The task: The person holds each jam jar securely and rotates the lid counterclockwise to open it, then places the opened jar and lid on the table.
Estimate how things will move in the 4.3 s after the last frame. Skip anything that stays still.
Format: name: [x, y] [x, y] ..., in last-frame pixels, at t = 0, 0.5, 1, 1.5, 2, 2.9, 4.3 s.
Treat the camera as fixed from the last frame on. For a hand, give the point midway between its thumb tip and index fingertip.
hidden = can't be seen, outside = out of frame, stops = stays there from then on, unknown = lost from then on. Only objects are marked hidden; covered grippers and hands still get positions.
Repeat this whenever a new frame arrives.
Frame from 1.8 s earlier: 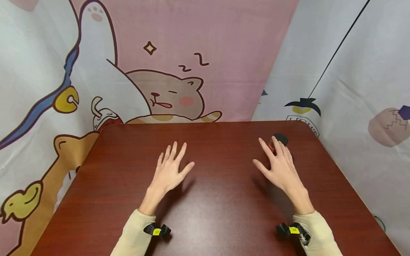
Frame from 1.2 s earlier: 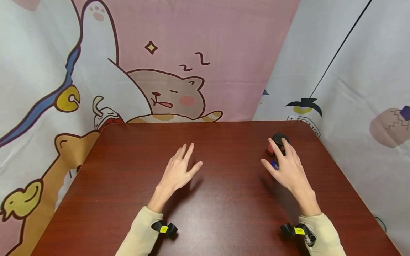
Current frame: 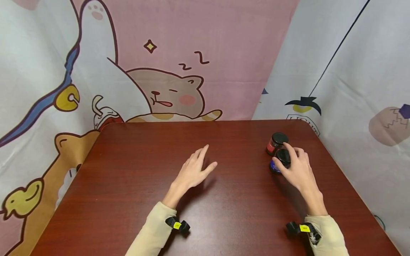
blue-label glass jam jar: [279, 163] [279, 163] [276, 162] [272, 164] [267, 166] [261, 169] [253, 165]
black jar lid with white underside: [284, 156] [284, 156] [281, 155] [276, 158] [272, 159] [264, 162] [258, 159]
left hand: [217, 154] [226, 157] unknown
right hand: [285, 152] [284, 154] [283, 155] [278, 158] [272, 159] [267, 163] [260, 161]

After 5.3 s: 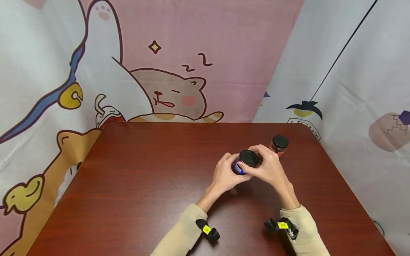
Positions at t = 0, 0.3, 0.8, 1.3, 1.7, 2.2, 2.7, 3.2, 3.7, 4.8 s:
blue-label glass jam jar: [243, 164] [238, 164] [229, 163] [217, 161] [211, 161] [212, 161] [209, 161] stops
black jar lid with white underside: [249, 158] [244, 157] [235, 156] [222, 153] [216, 153] stops
left hand: [253, 167] [248, 166] [238, 166] [226, 164] [220, 163] [218, 162] [219, 162] [219, 163] [219, 166] [220, 169]
right hand: [250, 160] [245, 159] [235, 158] [222, 156] [216, 155] [216, 154] [217, 153] [217, 155] [216, 157] [212, 155]

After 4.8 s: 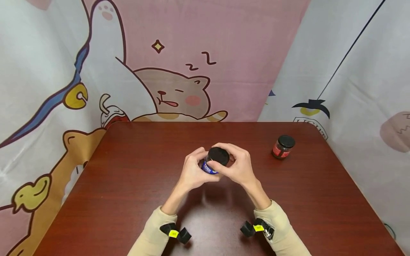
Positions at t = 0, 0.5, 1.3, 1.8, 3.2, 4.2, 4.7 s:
blue-label glass jam jar: [213, 164] [217, 170] [217, 183] [219, 180] [215, 172] [213, 164] [214, 165]
black jar lid with white underside: [218, 156] [221, 162] [222, 168] [224, 166] [222, 161] [220, 155] [222, 158]
left hand: [223, 170] [229, 176] [228, 186] [232, 182] [227, 177] [225, 168] [224, 168]
right hand: [216, 156] [216, 163] [216, 170] [218, 167] [222, 162] [223, 154] [222, 160]

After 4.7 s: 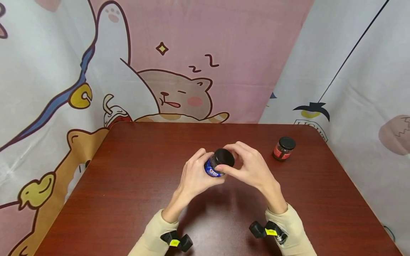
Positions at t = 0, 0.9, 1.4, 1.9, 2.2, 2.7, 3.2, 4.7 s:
blue-label glass jam jar: [217, 165] [216, 170] [216, 172] [211, 170] [208, 167] [201, 162] [193, 157] [178, 153]
black jar lid with white underside: [224, 158] [223, 162] [223, 163] [219, 156] [220, 152] [217, 147] [212, 147] [197, 156]
left hand: [226, 168] [227, 175] [226, 178] [222, 175] [220, 173] [212, 167] [203, 160] [187, 154]
right hand: [224, 160] [222, 165] [222, 166] [220, 159] [222, 153] [220, 150] [215, 148] [200, 156]

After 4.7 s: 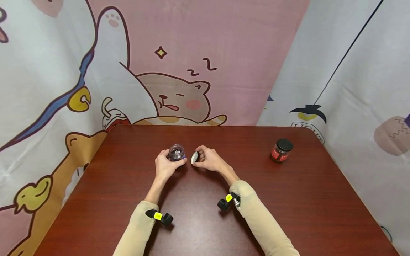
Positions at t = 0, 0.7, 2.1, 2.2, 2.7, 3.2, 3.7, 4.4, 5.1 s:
left hand: [185, 156] [184, 156] [181, 149] [180, 148] [181, 142] [185, 141] [195, 143] [210, 144] [222, 149]
right hand: [199, 159] [198, 159] [201, 151] [203, 151] [212, 148] [225, 146] [241, 143] [260, 140] [283, 139]

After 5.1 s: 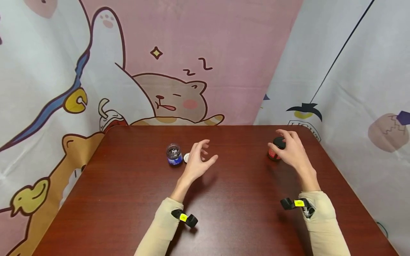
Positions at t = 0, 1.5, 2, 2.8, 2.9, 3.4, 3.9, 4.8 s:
red-label jam jar with black lid: [277, 149] [273, 153] [268, 155] [264, 157] [264, 157] [261, 157] [259, 156] [250, 155]
left hand: [218, 149] [239, 154] [246, 156] [260, 161] [261, 161] [266, 161] [265, 159] [258, 159]
right hand: [278, 138] [276, 148] [273, 150] [270, 152] [269, 152] [266, 153] [263, 152] [255, 150]

